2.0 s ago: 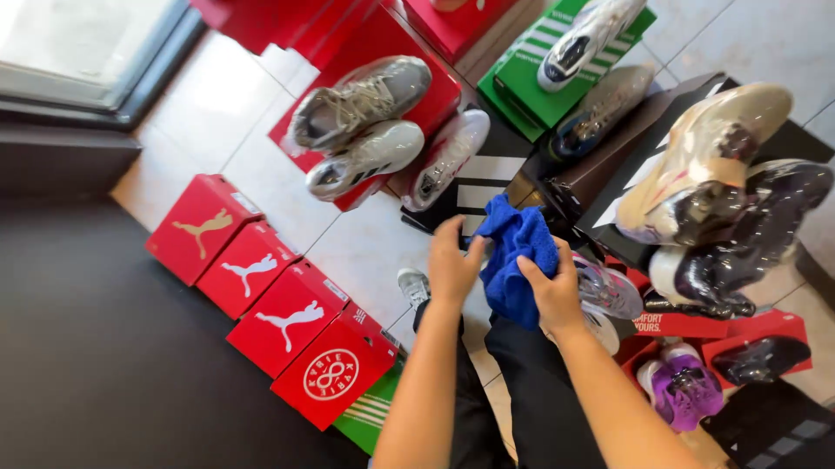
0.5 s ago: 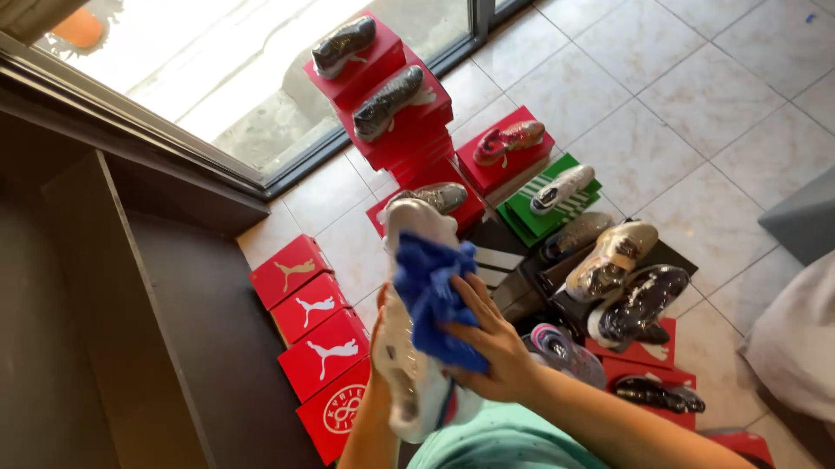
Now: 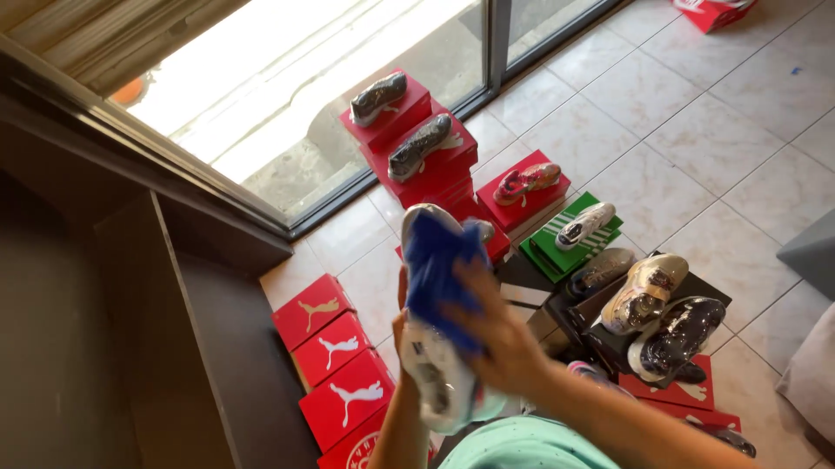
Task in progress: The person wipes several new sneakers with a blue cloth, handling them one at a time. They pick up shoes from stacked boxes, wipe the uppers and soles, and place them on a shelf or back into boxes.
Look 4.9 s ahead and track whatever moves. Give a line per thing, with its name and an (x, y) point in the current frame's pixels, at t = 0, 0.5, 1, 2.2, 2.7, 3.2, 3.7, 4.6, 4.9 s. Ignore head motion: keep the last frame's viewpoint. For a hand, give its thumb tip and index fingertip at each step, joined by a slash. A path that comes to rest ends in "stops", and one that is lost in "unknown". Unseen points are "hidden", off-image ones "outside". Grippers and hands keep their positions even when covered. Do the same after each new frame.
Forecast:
blue cloth: (444, 278) (416, 310) (446, 295) (647, 374) (608, 331) (582, 337) (587, 338) (575, 379) (615, 336)
white sneaker with red stripes: (433, 332) (436, 274) (439, 322) (603, 446) (569, 401) (524, 379) (533, 331) (524, 324) (546, 354)
left hand: (415, 295)/(426, 259) (424, 300)/(422, 247) (402, 299)/(435, 285) (589, 407)/(603, 347) (525, 375)/(562, 321) (510, 361)/(537, 298) (487, 305)/(517, 297) (505, 284)/(541, 268) (536, 307)/(584, 308)
right hand: (459, 362)/(438, 311) (415, 365)/(405, 323) (432, 350)/(437, 305) (625, 424)/(635, 369) (602, 345)/(607, 301) (548, 351)/(588, 313) (568, 371)/(573, 334) (567, 418)/(582, 363) (598, 371)/(631, 305)

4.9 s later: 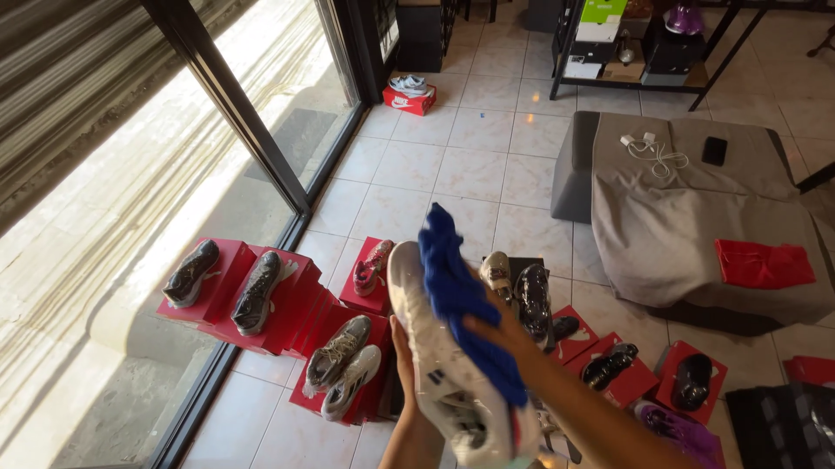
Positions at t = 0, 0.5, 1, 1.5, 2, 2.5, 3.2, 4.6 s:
blue cloth: (459, 297) (468, 290) (478, 302) (488, 307) (476, 303) (472, 330) (492, 305) (514, 292)
white sneaker with red stripes: (441, 358) (443, 352) (448, 354) (451, 351) (448, 346) (426, 323) (455, 339) (477, 325)
left hand: (400, 320)/(438, 300) (394, 308)/(429, 301) (390, 320)/(444, 306) (402, 319)/(439, 306) (407, 308)/(440, 292) (402, 307)/(422, 294) (424, 317)/(441, 303) (497, 377)/(480, 326)
right hand: (463, 327)/(456, 272) (464, 318)/(467, 262) (474, 318)/(474, 279) (484, 320)/(477, 307) (472, 335)/(479, 267) (469, 367)/(465, 300) (478, 323)/(483, 266) (515, 312)/(510, 289)

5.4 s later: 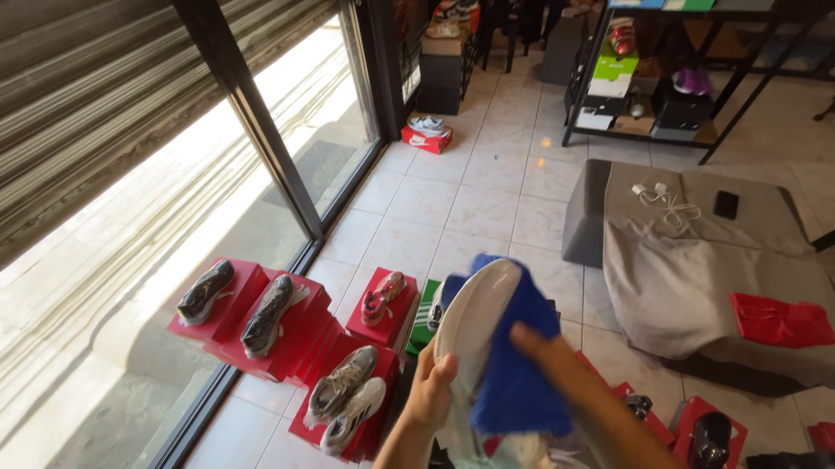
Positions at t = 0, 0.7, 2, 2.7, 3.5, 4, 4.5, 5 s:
blue cloth: (519, 358) (550, 338) (435, 434) (430, 390) (433, 386) (439, 376) (426, 377) (406, 401)
white sneaker with red stripes: (472, 345) (427, 303) outside (420, 454) (420, 453) (418, 461) (411, 441) (416, 456)
left hand: (453, 362)/(472, 322) (385, 328)/(384, 295) (374, 465)/(391, 465) (410, 432)/(402, 426) (412, 431)/(408, 424) (411, 436)/(406, 428) (399, 431)/(396, 422) (403, 445)/(399, 435)
right hand: (512, 339)/(504, 330) (492, 426)/(510, 378) (441, 431)/(443, 422) (431, 394)/(433, 376) (437, 395)/(431, 381) (440, 385)/(437, 371) (431, 383)/(427, 373) (415, 406)/(403, 392)

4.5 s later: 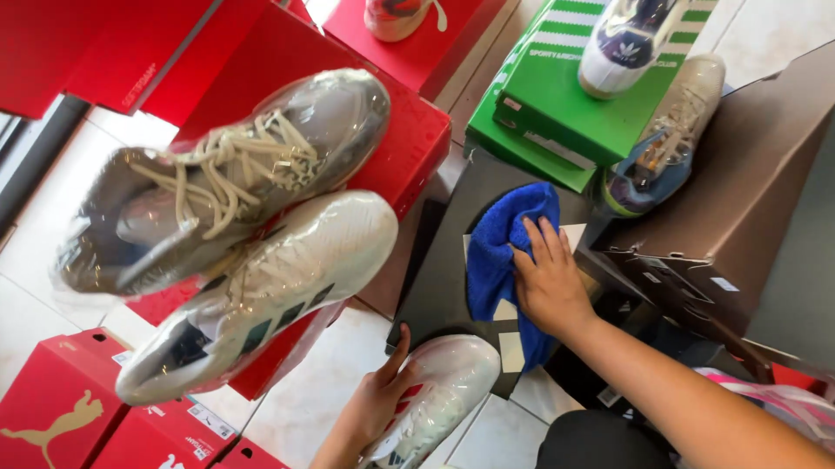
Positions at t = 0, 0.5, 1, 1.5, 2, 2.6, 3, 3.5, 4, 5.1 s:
blue cloth: (509, 254) (444, 304) (442, 348) (443, 352) (421, 340) (516, 256) (537, 276) (615, 291) (602, 250) (533, 175)
white sneaker with red stripes: (437, 397) outside outside outside outside outside outside (592, 407) stops
black Adidas shoebox: (483, 267) (483, 267) (483, 267) (483, 267) (483, 267) (483, 267) (483, 267) (540, 295) (527, 274) (529, 316)
left hand: (413, 370)/(410, 333) (415, 403)/(411, 364) (404, 424)/(399, 380) (410, 426)/(402, 383) (401, 414)/(402, 384) (405, 410)/(407, 372) (416, 370)/(419, 337) (493, 281)/(486, 250) (483, 276)/(461, 241) (479, 302)/(470, 267)
right hand: (517, 273)/(514, 246) (463, 319)/(439, 283) (461, 361)/(438, 342) (471, 359)/(436, 341) (448, 362)/(411, 338) (527, 276)/(516, 236) (541, 297)/(536, 262) (644, 275)/(659, 250) (628, 221)/(622, 206) (545, 197)/(538, 207)

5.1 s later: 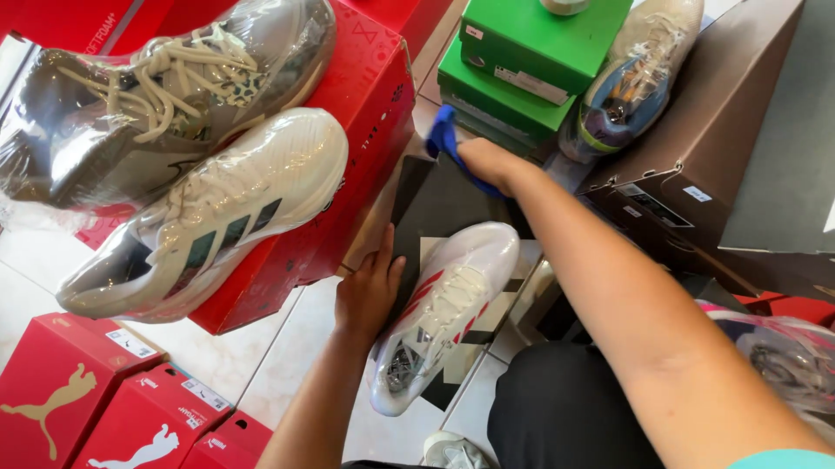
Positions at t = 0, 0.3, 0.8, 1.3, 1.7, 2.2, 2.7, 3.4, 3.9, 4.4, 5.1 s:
blue cloth: (450, 141) (521, 200) (469, 138) (383, 233) (408, 203) (386, 244) (410, 210) (329, 338) (353, 365) (354, 370) (365, 401)
white sneaker with red stripes: (444, 313) (444, 313) (444, 313) (444, 313) (436, 310) (433, 310) (423, 315) (407, 291) (396, 278) (394, 275) (394, 296)
black Adidas shoebox: (459, 280) (453, 287) (435, 301) stops
left hand: (403, 265)/(393, 231) (403, 267)/(396, 234) (407, 262)/(399, 226) (374, 264)/(346, 223) (418, 254)/(392, 225) (392, 240)/(380, 237) (413, 201)/(407, 197) (320, 349)/(325, 337) (377, 378)/(389, 365) (363, 379)/(379, 371) (365, 419)/(365, 361)
right hand: (461, 160)/(459, 173) (491, 187)/(492, 203) (499, 129)/(484, 122) (472, 227)/(464, 183) (474, 282)/(466, 222) (476, 281)/(470, 221) (467, 284)/(462, 225) (469, 272)/(477, 213) (468, 252)/(480, 207) (465, 252)/(479, 204) (437, 306)/(413, 237)

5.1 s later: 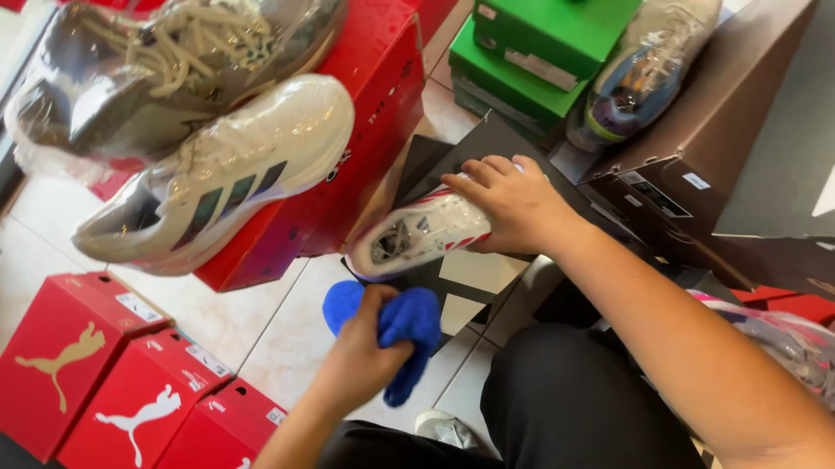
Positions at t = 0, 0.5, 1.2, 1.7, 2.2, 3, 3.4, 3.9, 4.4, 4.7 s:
blue cloth: (398, 328) (504, 306) (369, 333) (376, 320) (362, 336) (219, 258) (404, 324) (482, 189) (404, 234) (468, 91)
white sneaker with red stripes: (431, 228) (599, 182) (607, 207) (602, 220) (630, 225) (521, 333) (499, 299) (631, 350) stops
black Adidas shoebox: (476, 234) (476, 234) (476, 234) (452, 233) (465, 240) (456, 209) (449, 211) (436, 198) (462, 197) (444, 196)
left hand: (399, 344)/(399, 292) (479, 310)/(485, 299) (453, 349)/(430, 327) (440, 301)/(440, 292) (449, 332)/(471, 258) (310, 273)/(276, 278) (394, 226)/(375, 201) (347, 221)/(324, 179) (302, 211)/(303, 185) (301, 226)/(306, 187)
right hand: (469, 244)/(449, 173) (606, 277)/(659, 183) (602, 289)/(654, 208) (597, 299)/(650, 212) (623, 311)/(687, 215) (542, 314)/(523, 241) (504, 282)/(469, 219) (482, 178)/(492, 143) (347, 257)/(345, 242) (443, 97)/(467, 47)

